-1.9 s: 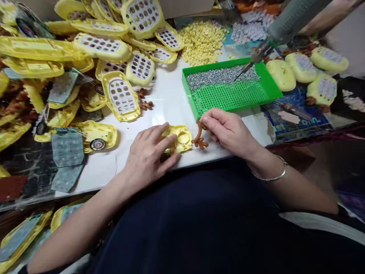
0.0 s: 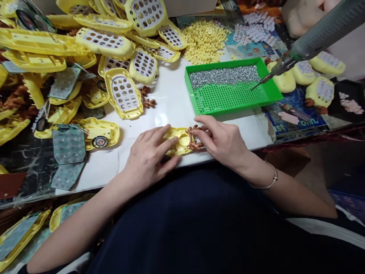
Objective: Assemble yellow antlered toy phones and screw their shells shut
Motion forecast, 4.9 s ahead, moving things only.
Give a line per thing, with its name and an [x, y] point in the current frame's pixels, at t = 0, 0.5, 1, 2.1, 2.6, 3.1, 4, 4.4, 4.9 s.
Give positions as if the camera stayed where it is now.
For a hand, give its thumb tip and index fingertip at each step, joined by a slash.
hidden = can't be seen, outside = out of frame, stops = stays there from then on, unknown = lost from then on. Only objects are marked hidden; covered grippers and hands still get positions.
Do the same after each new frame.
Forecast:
yellow toy phone back shell: [176, 142] [176, 141] [176, 141] [177, 133] [172, 134] stops
brown plastic antlers: [194, 139] [194, 136] [194, 136] [198, 123] [197, 129] stops
green circuit board with wired speaker: hidden hidden hidden hidden [156, 161] [154, 161] [162, 153] [152, 144] [153, 142]
left hand: [178, 154]/[178, 140] [179, 154]/[177, 140] [179, 154]/[178, 140] [186, 144]/[179, 131] [155, 164]/[146, 151] [158, 159]/[149, 152] [166, 149]/[152, 145] [154, 140]/[141, 136] [156, 137]/[145, 135]
right hand: [194, 130]/[193, 122] [197, 149]/[192, 146] [198, 148]/[194, 149] [203, 134]/[197, 134] [184, 180]/[178, 183] [192, 163]/[186, 165] [199, 153]/[196, 152] [193, 127]/[189, 127] [186, 124]/[185, 127]

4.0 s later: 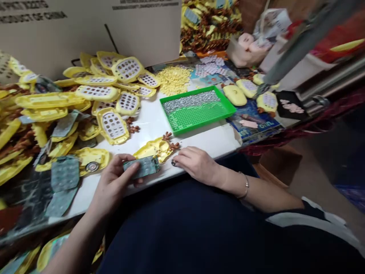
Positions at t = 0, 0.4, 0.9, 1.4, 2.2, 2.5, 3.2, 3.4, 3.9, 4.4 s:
green circuit board with wired speaker: [141, 167] [133, 161] [134, 159] [134, 159] [153, 125] [165, 128] [169, 130] [171, 133] [165, 135] [158, 138]
left hand: [143, 163]/[133, 162] [132, 157]/[124, 156] [135, 155]/[128, 155] [135, 153]/[128, 152] [159, 149]/[151, 145] [158, 145]/[157, 144] [160, 148]/[160, 148] [159, 150]/[160, 151] [159, 153]/[159, 156] [155, 158]/[160, 155]
right hand: [174, 163]/[174, 163] [165, 143]/[163, 144] [163, 141]/[164, 144] [165, 142]/[167, 146] [152, 131]/[159, 127] [161, 137]/[170, 132] [167, 136]/[174, 131] [169, 138]/[174, 133] [169, 138]/[160, 128] [162, 138]/[148, 131]

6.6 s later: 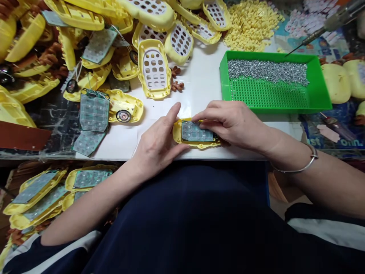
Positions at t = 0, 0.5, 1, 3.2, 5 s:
yellow toy phone back shell: [196, 133] [199, 135] [203, 135] [213, 134] [216, 130]
green circuit board with wired speaker: [197, 132] [199, 133] [201, 133] [213, 135] [212, 131]
left hand: [189, 146]/[185, 102] [203, 147]/[205, 139] [203, 143]/[207, 143] [216, 141]/[214, 143] [208, 142]/[210, 111]

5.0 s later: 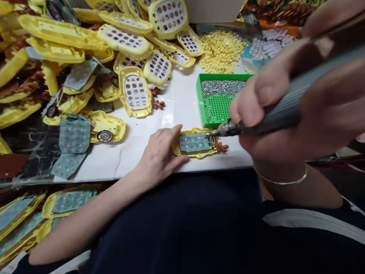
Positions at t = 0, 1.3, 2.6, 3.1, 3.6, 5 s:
yellow toy phone back shell: [195, 143] [188, 146] [200, 144] stops
yellow front shell with white perforated face: [136, 91] [136, 91] [136, 94] [140, 103] [146, 114] [160, 128]
white keypad button sheet: hidden hidden hidden hidden outside [179, 115]
left hand: [187, 155]/[185, 127] [187, 155]/[183, 126] [145, 85]/[150, 96] unknown

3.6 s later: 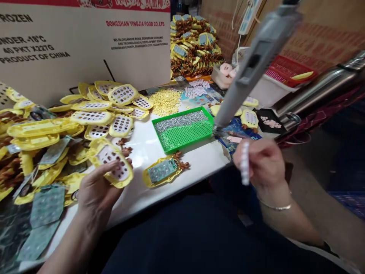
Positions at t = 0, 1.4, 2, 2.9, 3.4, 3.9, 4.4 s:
yellow front shell with white perforated face: [112, 163] [125, 169] [123, 170] [125, 171] [123, 168] [122, 169] [120, 169]
white keypad button sheet: [245, 163] [132, 156] [111, 172] [120, 169] [117, 168] stops
left hand: [121, 162]/[116, 143] [96, 164]/[115, 150] [104, 169]/[112, 161] [98, 167]/[113, 151] [93, 167]/[112, 149] [92, 169]/[112, 150] [89, 170]/[116, 151]
right hand: [239, 147]/[240, 142] [132, 157]/[124, 149] [113, 184]/[101, 175] unknown

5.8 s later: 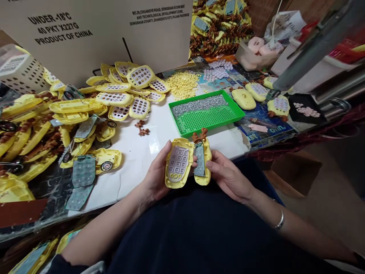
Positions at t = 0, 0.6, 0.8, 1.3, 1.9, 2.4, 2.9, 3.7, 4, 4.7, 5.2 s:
yellow toy phone back shell: [202, 161] [180, 152] [172, 154] [164, 155] [166, 153] [162, 161] [168, 162] [168, 144] [169, 143] [161, 146] [158, 154]
brown plastic antlers: [200, 136] [169, 129] [160, 135] [156, 142] [156, 140] [163, 146] [168, 147] [158, 127] [155, 126] [145, 130] [155, 137]
yellow front shell with white perforated face: [179, 163] [170, 157] [168, 160] [162, 162] [165, 160] [165, 167] [170, 167] [169, 150] [169, 148] [161, 151] [160, 159]
white keypad button sheet: [179, 161] [170, 156] [167, 160] hidden hidden hidden hidden hidden hidden hidden hidden
left hand: [172, 142]/[191, 148] [159, 142]/[178, 139] [159, 144]/[173, 135] [156, 159]/[159, 133] [158, 161]/[162, 133] [164, 162]/[163, 147] [165, 159]/[168, 150] [162, 135]/[163, 134] [150, 130]/[162, 126] [132, 137]/[145, 124] [161, 151]/[158, 137]
right hand: [203, 160]/[202, 157] [175, 164]/[177, 134] [170, 168]/[169, 138] [172, 175]/[161, 142] [173, 172]/[160, 139] [168, 157]/[166, 141] [170, 154]/[171, 153] [167, 164]/[172, 128] [171, 159]/[171, 129] [164, 162]/[161, 134] [165, 156]/[165, 136]

